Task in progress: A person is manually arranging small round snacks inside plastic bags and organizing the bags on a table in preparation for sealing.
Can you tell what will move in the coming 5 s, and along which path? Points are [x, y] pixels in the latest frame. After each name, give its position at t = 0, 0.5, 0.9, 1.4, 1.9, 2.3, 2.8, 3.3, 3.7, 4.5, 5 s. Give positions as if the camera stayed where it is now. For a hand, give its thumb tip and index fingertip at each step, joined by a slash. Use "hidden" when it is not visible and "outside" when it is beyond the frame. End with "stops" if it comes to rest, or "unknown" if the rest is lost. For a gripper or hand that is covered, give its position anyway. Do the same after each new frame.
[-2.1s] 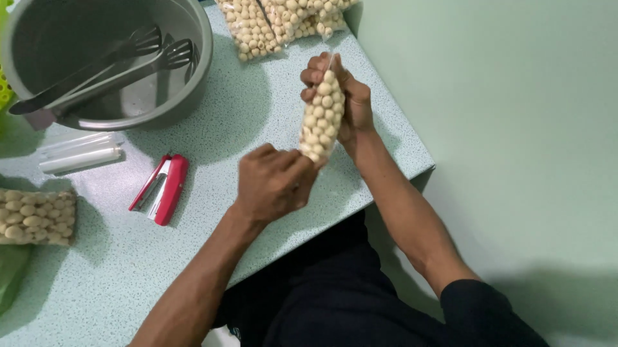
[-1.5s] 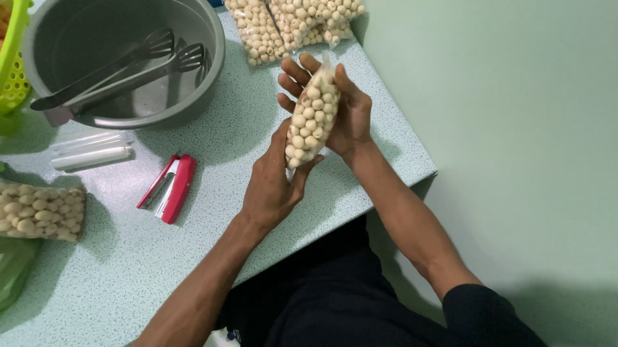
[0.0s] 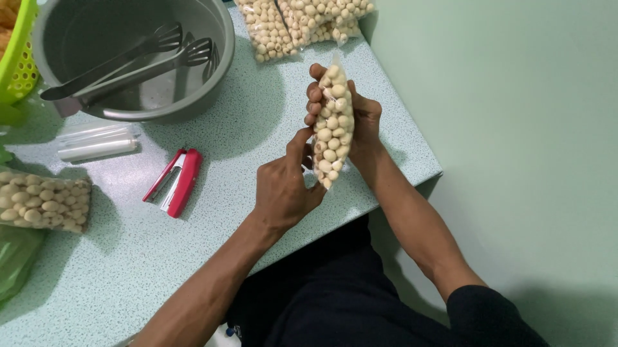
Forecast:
clear bag of round snacks: [332, 125] [316, 105] [309, 96] [320, 132] [340, 103] [340, 107] [348, 121] [348, 123] [345, 122] [340, 128] [327, 141]
left hand: [328, 171]/[308, 130] [321, 150]/[300, 111] [310, 139]/[294, 111] [293, 141]/[328, 137] [345, 171]/[310, 153] [325, 159]/[308, 157] [346, 176]/[330, 178] [346, 179]/[332, 181] [339, 175]/[329, 182] [325, 175]/[326, 186] [323, 171]/[311, 125]
right hand: [348, 84]/[316, 73] [352, 74]/[312, 58] [329, 80]/[313, 60] [351, 77]/[318, 80] [354, 71]/[346, 61] [374, 58]/[350, 58] [372, 61]/[359, 74] [362, 62]/[352, 78] [358, 61]/[352, 75] [353, 67]/[343, 86] [365, 83]/[354, 95]

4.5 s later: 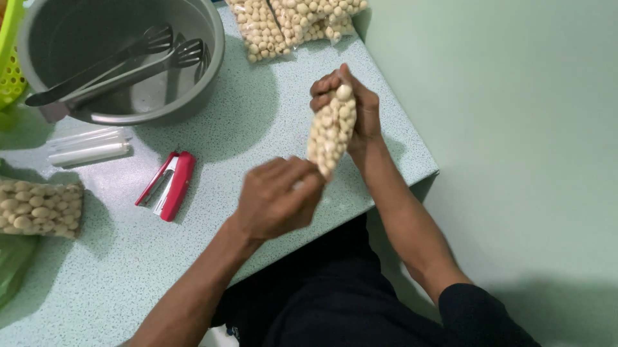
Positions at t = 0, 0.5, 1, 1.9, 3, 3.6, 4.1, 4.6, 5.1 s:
clear bag of round snacks: [332, 130] [320, 144] [329, 150] [324, 135] [325, 133] [299, 118] [299, 118] [301, 124] [292, 118]
left hand: [317, 179]/[319, 189] [316, 174]/[303, 128] [315, 181]/[309, 139] [310, 155]/[304, 147] [318, 159]/[306, 150] [297, 148]/[285, 121] [293, 138]/[299, 151] [313, 163]/[304, 137] [296, 141]/[298, 150]
right hand: [344, 68]/[334, 87] [356, 83]/[347, 96] [367, 94]/[357, 103] [347, 94]/[342, 104] [352, 83]/[347, 97] [339, 77]/[295, 67] [326, 89]/[275, 72] [327, 91]/[280, 73] [283, 114]/[278, 88]

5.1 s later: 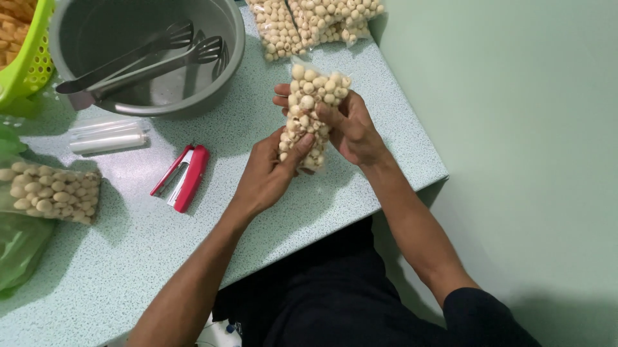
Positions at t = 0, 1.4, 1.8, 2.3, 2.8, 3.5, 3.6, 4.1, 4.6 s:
clear bag of round snacks: [311, 114] [328, 109] [316, 116] [302, 164] [296, 166] [289, 177] [284, 183] [268, 187] [275, 186]
left hand: [314, 136]/[313, 146] [347, 160]/[309, 118] [313, 136]/[317, 131] [305, 192]/[266, 163] [343, 239]/[316, 174] [321, 221]/[289, 160] [300, 190]/[280, 139] [281, 188]/[263, 143] [309, 170]/[305, 155]
right hand: [303, 109]/[299, 83] [345, 81]/[310, 86] [323, 77]/[297, 81] [307, 123]/[292, 93] [312, 163]/[289, 131] [307, 221]/[299, 165] [306, 217]/[292, 171] [282, 229]/[267, 176] [254, 44]/[263, 2]

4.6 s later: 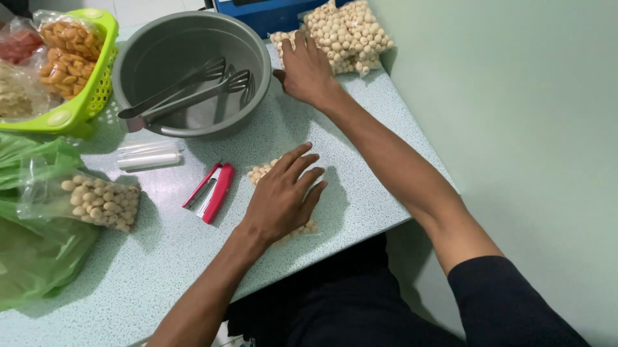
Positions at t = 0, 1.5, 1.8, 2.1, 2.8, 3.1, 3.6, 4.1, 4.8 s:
clear bag of round snacks: [293, 53] [343, 169] [340, 168] [347, 178] [348, 175] [367, 183] [351, 161] [364, 168] [352, 156]
left hand: [326, 184]/[322, 171] [329, 151]/[332, 150] [332, 152]/[332, 157] [335, 158]/[334, 164] [334, 159]/[333, 164] [331, 174]/[335, 184] [365, 197]/[365, 199] [383, 209]/[360, 168] [356, 197]/[323, 149]
right hand: [278, 74]/[286, 40] [362, 179]/[338, 142] [355, 161]/[347, 155] [361, 168]/[356, 166] [367, 151]/[359, 149] [370, 147]/[367, 150] [370, 142]/[363, 147] [395, 149]/[397, 146] [372, 126]/[354, 114]

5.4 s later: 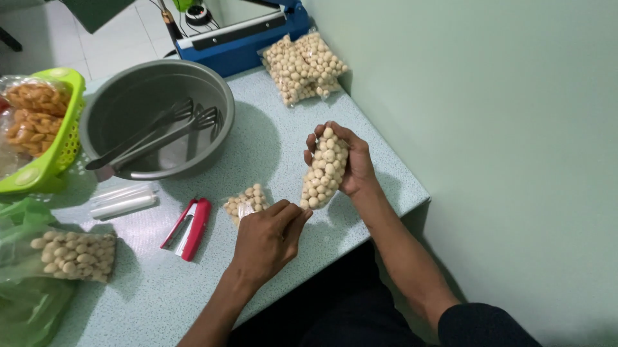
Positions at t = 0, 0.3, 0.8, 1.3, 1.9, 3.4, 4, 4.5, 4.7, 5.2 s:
clear bag of round snacks: [325, 169] [330, 175] [331, 177] [304, 171] [303, 156] [293, 174] [326, 179] [324, 169] [326, 170] [325, 174]
left hand: [307, 211]/[302, 224] [317, 227]/[309, 246] [325, 230]/[306, 241] [304, 204]/[297, 176] [312, 207]/[315, 221] [282, 197]/[296, 179] [285, 206]/[313, 192] [308, 212]/[295, 223] [307, 214]/[302, 227] [309, 218]/[304, 230]
right hand: [332, 126]/[327, 128] [342, 127]/[339, 128] [345, 126]/[343, 128] [347, 127]/[292, 128] [329, 127]/[310, 116] [353, 135]/[311, 121] [367, 133]/[349, 127] [345, 121]/[336, 124] [345, 120]/[336, 125] [342, 127]/[332, 130]

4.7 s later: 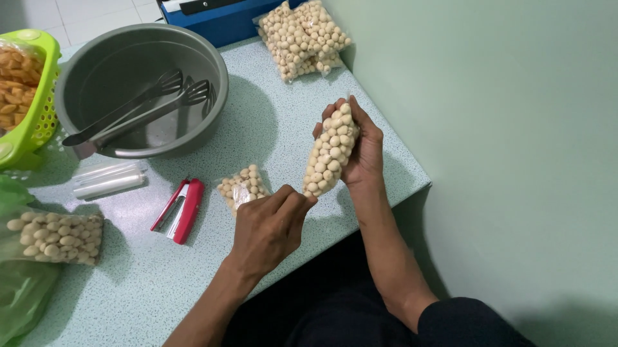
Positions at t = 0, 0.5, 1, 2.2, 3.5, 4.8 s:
clear bag of round snacks: [330, 150] [330, 155] [279, 157] [280, 192] [289, 184] [289, 184]
clear bag of round snacks: [286, 36] [286, 36] [286, 36] [286, 36] [301, 70] [341, 142]
left hand: [309, 197]/[303, 211] [311, 202]/[305, 214] [287, 180]/[289, 164] [269, 208]/[247, 178] [251, 204]/[235, 183] [320, 188]/[311, 190]
right hand: [350, 98]/[340, 102] [346, 105]/[336, 108] [302, 162]/[288, 131] [280, 206]/[271, 170] [326, 79]/[302, 62] [358, 94]/[351, 93]

